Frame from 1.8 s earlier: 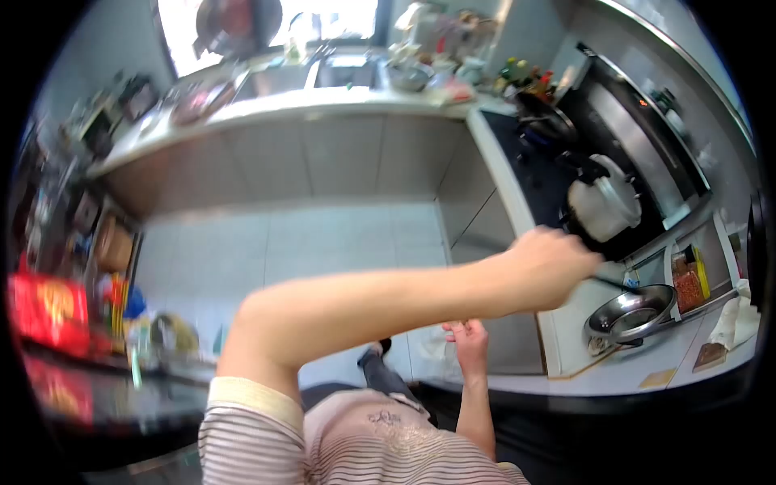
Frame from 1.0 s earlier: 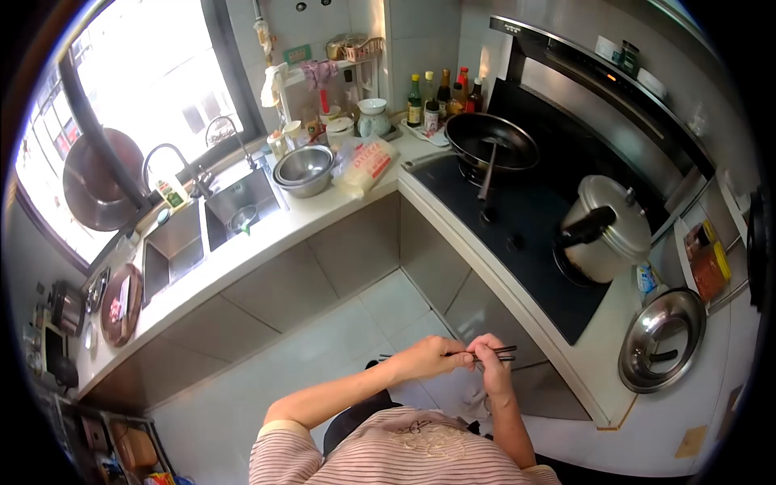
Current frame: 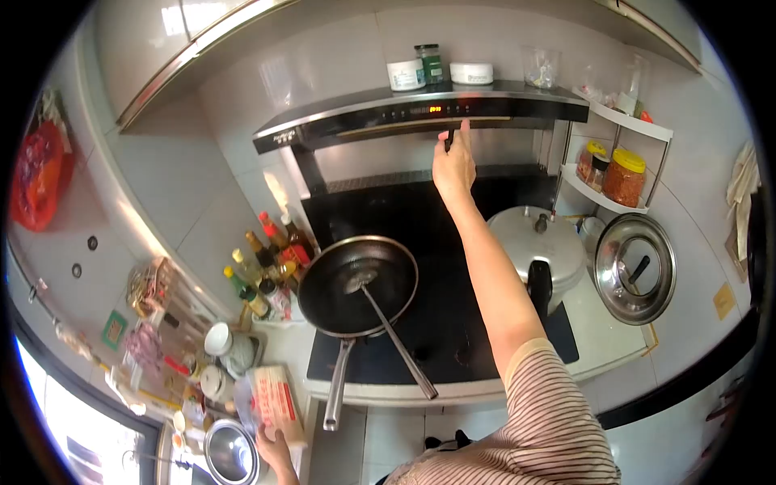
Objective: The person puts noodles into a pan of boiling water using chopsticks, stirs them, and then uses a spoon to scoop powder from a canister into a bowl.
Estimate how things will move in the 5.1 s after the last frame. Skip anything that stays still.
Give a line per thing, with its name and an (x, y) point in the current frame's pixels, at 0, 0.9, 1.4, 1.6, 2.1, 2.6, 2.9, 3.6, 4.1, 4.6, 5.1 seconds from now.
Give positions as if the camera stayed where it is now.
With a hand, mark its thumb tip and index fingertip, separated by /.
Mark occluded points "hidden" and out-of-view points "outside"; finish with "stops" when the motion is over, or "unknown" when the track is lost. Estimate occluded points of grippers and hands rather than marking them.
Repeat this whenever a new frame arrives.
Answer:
black chopsticks: (449, 141) (435, 127) (437, 127) (436, 128) (373, 206) (249, 361) (257, 442) (282, 437) (259, 403) (289, 431) (279, 419)
noodle bag with red print: (274, 405) (274, 406) (275, 407) (275, 406) (272, 405) (260, 403) (255, 416) (256, 419) stops
left hand: (278, 433)/(263, 426) (255, 433)/(249, 428) (256, 435)/(250, 429) (257, 432)/(249, 427) (262, 418)/(252, 416) (264, 426)/(253, 424) (233, 475)/(248, 476) (228, 477)/(233, 480) (262, 447)/(246, 439) (248, 451)/(246, 446) (265, 437)/(264, 433)
right hand: (440, 141)/(447, 136) (433, 133)/(439, 122) (433, 132)/(439, 123) (430, 132)/(435, 122) (347, 205)/(337, 202) (229, 327)/(231, 333) (244, 424)/(247, 420) (273, 442)/(275, 440) (251, 412)/(257, 391) (266, 418)/(265, 406) (273, 422)/(267, 402)

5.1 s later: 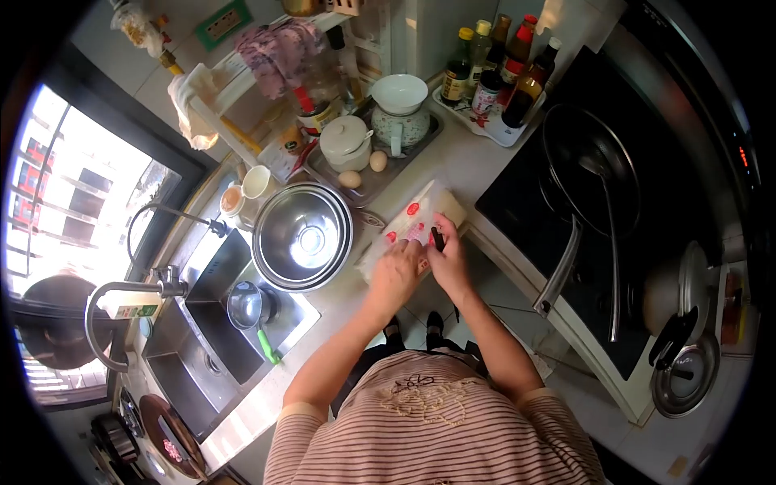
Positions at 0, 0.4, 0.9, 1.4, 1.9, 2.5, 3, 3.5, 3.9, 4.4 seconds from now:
black chopsticks: (440, 245) (439, 243) (438, 244) (434, 246) (428, 248) (455, 279) (397, 266) (384, 276) stops
left hand: (415, 262)/(418, 256) (398, 251)/(398, 243) (379, 219)/(374, 217) (406, 244)/(398, 226) (405, 225)/(399, 215) (394, 251)/(388, 217) (386, 249)/(378, 231) (391, 249)/(385, 232) (401, 234)/(399, 220) (399, 232)/(398, 220)
right hand: (428, 243)/(437, 213) (432, 247)/(438, 215) (430, 247)/(438, 216) (428, 248)/(434, 222) (421, 249)/(426, 222) (415, 265)/(415, 256) (394, 275)/(391, 264) (383, 285)/(375, 271) (380, 280)/(378, 275) (381, 278)/(378, 273)

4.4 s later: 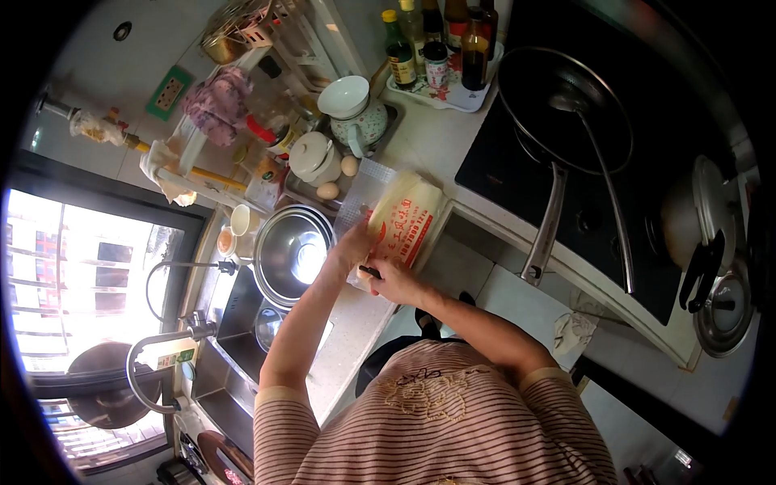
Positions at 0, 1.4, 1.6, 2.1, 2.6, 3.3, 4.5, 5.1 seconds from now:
black chopsticks: (372, 273) (370, 274) (370, 277) (372, 276) (370, 275) (371, 286) (654, 294) (663, 286)
noodle bag with red print: (395, 222) (390, 222) (391, 223) (390, 223) (389, 223) (387, 224) (423, 227) (423, 227)
long metal spatula: (610, 189) (610, 189) (610, 189) (610, 189) (610, 189) (610, 189) (602, 165) (636, 192)
large bundle of dry noodles: hidden hidden hidden hidden hidden hidden (404, 149) (563, 118)
left hand: (381, 230)/(380, 217) (375, 244)/(370, 227) (377, 248)/(374, 229) (381, 254)/(373, 233) (378, 232)/(381, 226) (368, 234)/(364, 236) (400, 220)/(408, 207) (574, 124)/(566, 114)
right hand: (368, 279)/(366, 275) (364, 279)/(363, 270) (366, 278)/(363, 266) (365, 277)/(365, 271) (362, 280)/(363, 279) (370, 285)/(360, 272) (617, 257)/(639, 224) (654, 266)/(658, 240)

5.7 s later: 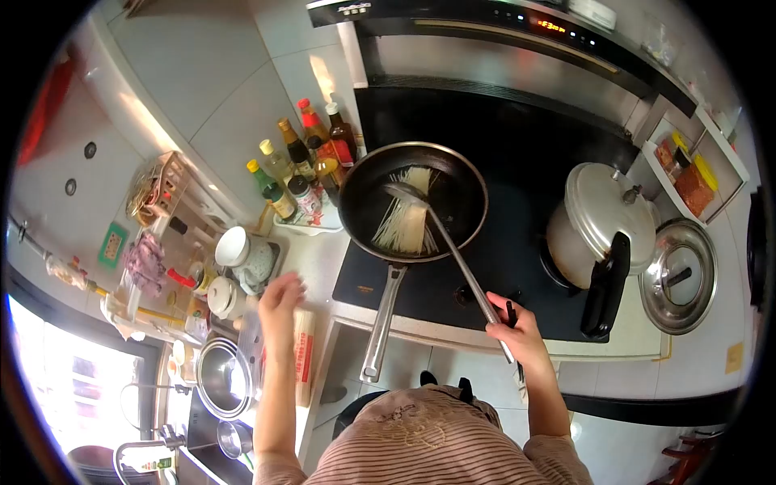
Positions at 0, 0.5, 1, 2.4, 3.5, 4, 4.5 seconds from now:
black chopsticks: (515, 337) (478, 310) (474, 316) (468, 317) (518, 337) (480, 322) hidden
noodle bag with red print: (295, 354) (277, 352) (287, 351) (282, 353) (269, 349) stops
long metal spatula: (456, 257) (449, 253) (441, 265) (436, 268) (479, 258) (438, 249) (440, 264)
small bundle of dry noodles: hidden hidden hidden (263, 348) (387, 198) (399, 225) (399, 225)
left hand: (292, 284)/(294, 276) (248, 366)/(250, 363) (278, 361)/(267, 366) (252, 369)/(248, 366) (382, 230)/(377, 225) (266, 310)/(259, 298) (258, 363)/(223, 354)
right hand: (489, 329)/(490, 298) (459, 313)/(465, 283) (454, 317)/(463, 299) (444, 321)/(453, 295) (488, 339)/(499, 303) (466, 324)/(468, 295) (508, 319)/(507, 313)

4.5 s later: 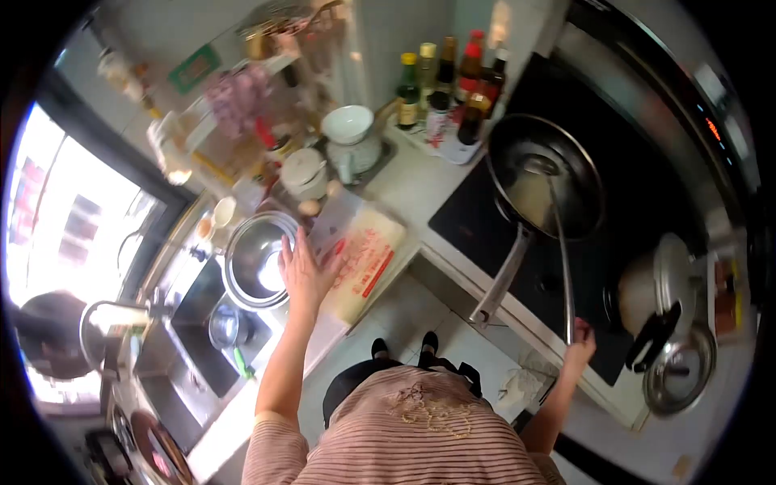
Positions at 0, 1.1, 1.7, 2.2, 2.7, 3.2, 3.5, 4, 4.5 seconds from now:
black chopsticks: hidden outside outside outside (654, 459) (680, 396) (675, 421) (661, 450) (660, 448)
noodle bag with red print: (358, 255) (496, 468) outside outside outside (656, 460) (654, 453) (691, 421) (686, 400)
wooden cabinet door: hidden hidden (674, 427) (674, 427) (674, 427) (680, 404) (686, 415) (679, 430) (679, 427)
left hand: (336, 259)/(297, 233) (479, 453)/(478, 446) outside outside (630, 483)/(628, 480) (645, 460)/(647, 453) (647, 450)/(647, 443) (688, 415)/(687, 413) (691, 384)/(689, 379)
right hand: (581, 322)/(579, 317) outside outside outside (656, 459)/(653, 457) (680, 397)/(679, 395) (676, 420)/(677, 418) (661, 448)/(663, 447) (660, 445)/(664, 441)

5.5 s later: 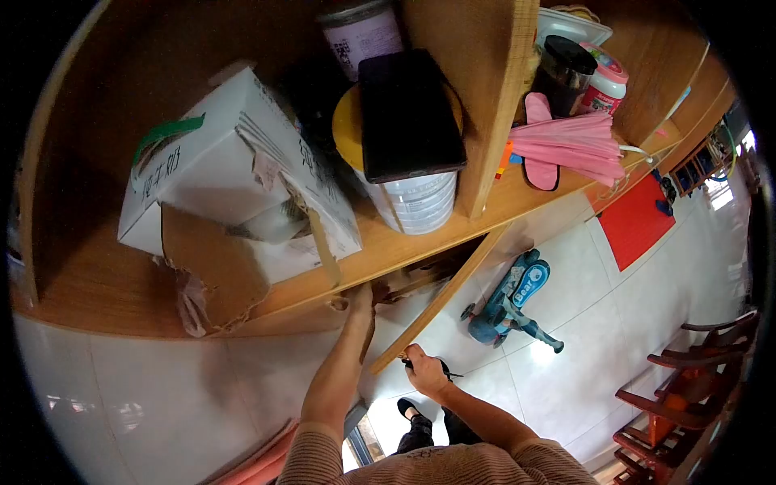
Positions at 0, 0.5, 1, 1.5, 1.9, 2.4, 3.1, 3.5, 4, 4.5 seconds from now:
black chopsticks: (427, 369) (427, 363) (412, 343) (428, 348) outside outside outside outside (153, 481) (137, 421)
wooden cabinet door: (439, 301) (438, 298) (416, 286) (426, 328) (378, 444) (378, 444) hidden hidden hidden hidden
left hand: (372, 273)/(370, 273) (347, 260)/(348, 259) (321, 343)/(329, 334) (344, 481)/(347, 474) outside outside outside outside outside outside
right hand: (408, 368)/(407, 353) (405, 363)/(404, 348) (386, 338)/(384, 322) (389, 324)/(393, 315) outside outside outside outside (149, 480)/(153, 479) (134, 422)/(136, 419)

